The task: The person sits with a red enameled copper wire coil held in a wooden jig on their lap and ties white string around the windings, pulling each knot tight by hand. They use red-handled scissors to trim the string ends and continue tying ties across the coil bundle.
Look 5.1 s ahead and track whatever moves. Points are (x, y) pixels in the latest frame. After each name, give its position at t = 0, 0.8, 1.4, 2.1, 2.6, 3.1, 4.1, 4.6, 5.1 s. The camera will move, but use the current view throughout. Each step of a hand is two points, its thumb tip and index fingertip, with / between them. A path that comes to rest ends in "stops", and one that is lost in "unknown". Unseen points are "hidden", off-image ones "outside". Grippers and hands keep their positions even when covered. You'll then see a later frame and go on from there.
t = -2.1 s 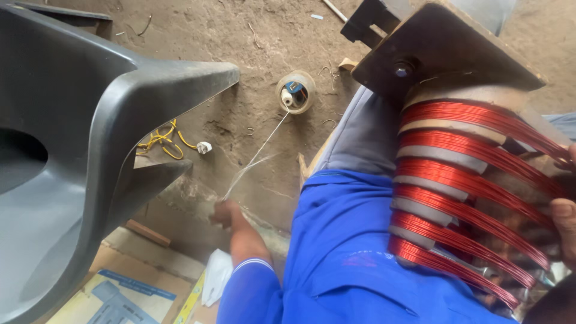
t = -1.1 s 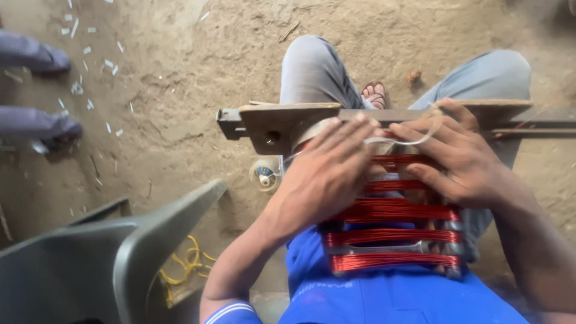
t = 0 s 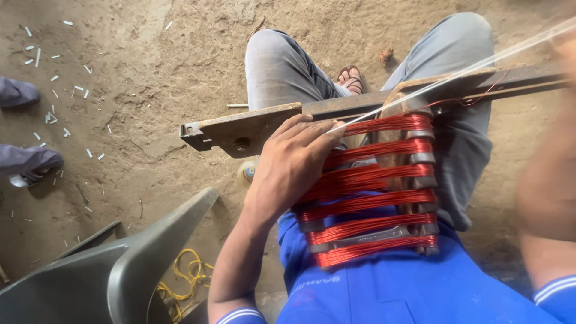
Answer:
wooden jig with red copper coils: (364, 171) (368, 175) (364, 172) (368, 160) (373, 132) (371, 142) (364, 167) (363, 171) (363, 172)
white string: (441, 84) (389, 121) (383, 126) (368, 98) (374, 93) (337, 90) (323, 107) (386, 92) (338, 123)
left hand: (323, 144)/(342, 124) (326, 154)/(342, 128) (328, 150)/(338, 129) (326, 155)/(337, 136) (354, 133)/(348, 125) (346, 141)/(340, 126) (358, 148)/(334, 136) (326, 152)/(331, 138) (324, 154)/(332, 131)
right hand: (464, 58)/(451, 45) (438, 86)/(431, 89) (442, 120)/(441, 119) (457, 112)/(457, 115) (394, 102)/(381, 84) (400, 122)/(367, 103) (374, 125)/(362, 114) outside (356, 126)/(348, 116)

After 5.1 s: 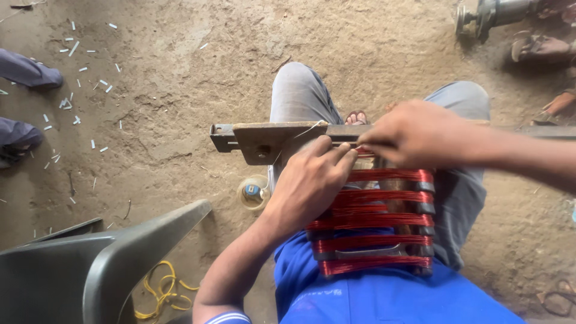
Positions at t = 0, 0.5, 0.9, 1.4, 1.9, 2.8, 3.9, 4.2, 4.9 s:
white string: (355, 146) (318, 125) (370, 130) (312, 127) (371, 125) (314, 124) (370, 142) (368, 144) (368, 151)
left hand: (339, 170)/(350, 150) (354, 177)/(359, 171) (360, 149)/(365, 135) (349, 172)/(361, 169) (353, 136)/(357, 130) (354, 169)/(368, 163) (360, 149)/(364, 132) (364, 147)/(362, 130) (350, 134)/(343, 136)
right hand: (369, 152)/(362, 144) (367, 152)/(367, 156) (378, 158)/(364, 149) (370, 158)/(356, 156) (383, 165)/(369, 148) (373, 153)/(363, 144) (379, 143)/(371, 132) (381, 154)/(374, 144) (385, 195)/(400, 195)

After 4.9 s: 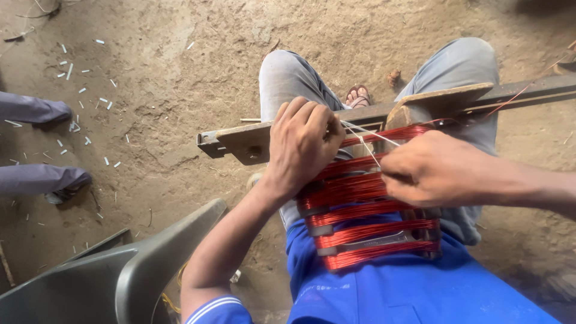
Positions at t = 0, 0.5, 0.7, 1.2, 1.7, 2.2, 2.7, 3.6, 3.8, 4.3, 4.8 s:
white string: (362, 137) (372, 154) (366, 147) (365, 143) (364, 138) (363, 132) (366, 127) (358, 125) (359, 127) stops
left hand: (341, 121)/(333, 125) (342, 158)/(367, 146) (335, 151)/(363, 135) (358, 142)/(369, 124) (353, 148)/(356, 129) (345, 153)/(352, 141) (344, 171)/(363, 152) (342, 165)/(360, 154) stops
right hand: (385, 180)/(402, 178) (382, 173)/(385, 179) (376, 174)/(381, 181) (369, 188)/(379, 168) (371, 129)/(364, 128) (358, 106)/(365, 102) (356, 107)/(338, 90) (377, 45)/(358, 23) (361, 127)/(348, 104) (363, 121)/(356, 102) (361, 125)/(357, 101)

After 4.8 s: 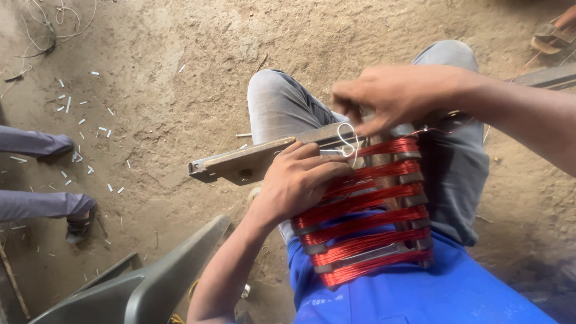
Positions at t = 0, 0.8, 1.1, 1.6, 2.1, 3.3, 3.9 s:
white string: (348, 142) (350, 157) (346, 147) (347, 150) (343, 160) (339, 128) (337, 133)
left hand: (333, 182)/(347, 169) (334, 181)/(347, 167) (338, 175)/(341, 161) (337, 163)/(329, 153) (338, 166)/(329, 148) (332, 149)/(330, 120) (332, 194)/(337, 184)
right hand: (346, 140)/(340, 116) (344, 157)/(321, 149) (340, 143)/(327, 133) (388, 195)/(374, 183) (352, 154)/(343, 146) (351, 158)/(348, 145) (351, 146)/(359, 136)

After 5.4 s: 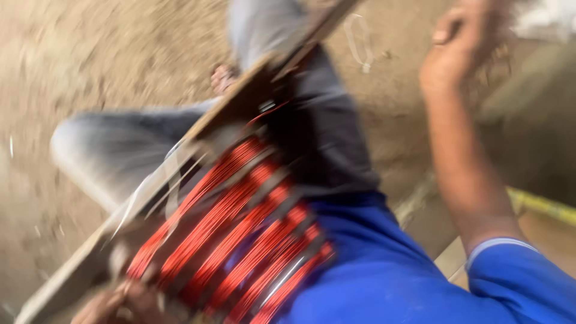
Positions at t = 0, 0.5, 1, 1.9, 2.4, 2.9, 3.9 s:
wooden jig with red copper coils: (220, 221) (183, 253) (150, 282) (233, 204) (243, 209) (236, 224) (236, 224)
white string: (162, 184) hidden hidden (182, 159) (212, 173) (219, 155) (225, 146)
red-handled scissors: hidden (337, 117) (322, 116) (416, 73) (372, 142) (292, 145) (255, 142)
right hand: outside (391, 69)/(385, 81) (300, 115)/(311, 122) (399, 61)/(400, 58) (376, 148)/(352, 100) (353, 137)/(318, 107) (290, 153)/(314, 120)

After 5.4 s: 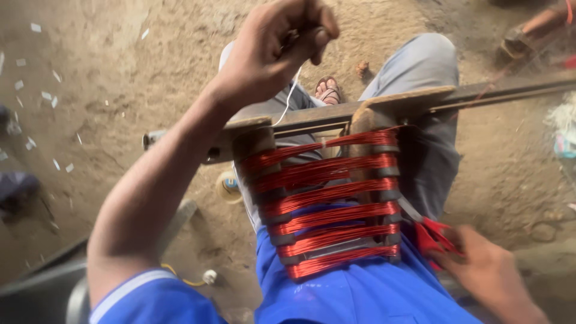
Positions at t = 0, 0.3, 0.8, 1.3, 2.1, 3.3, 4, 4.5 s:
white string: (291, 95) (311, 97) (363, 102) (349, 132) (335, 131) (307, 128) (347, 127) (299, 129)
red-handled scissors: (427, 229) (411, 220) (421, 231) (425, 227) stops
left hand: (327, 36)/(327, 40) (342, 64)/(350, 57) (351, 95)/(356, 89) (301, 89)/(307, 91) (303, 174)/(306, 149) (321, 175)/(337, 169) (320, 148)/(319, 139) (317, 186)/(329, 176)
right hand: (444, 259)/(453, 237) (443, 258)/(427, 239) (433, 241)/(404, 216) (412, 147)/(411, 122) (342, 168)/(339, 153) (339, 155)/(337, 154) (356, 182)/(335, 157) (329, 164)/(337, 166)

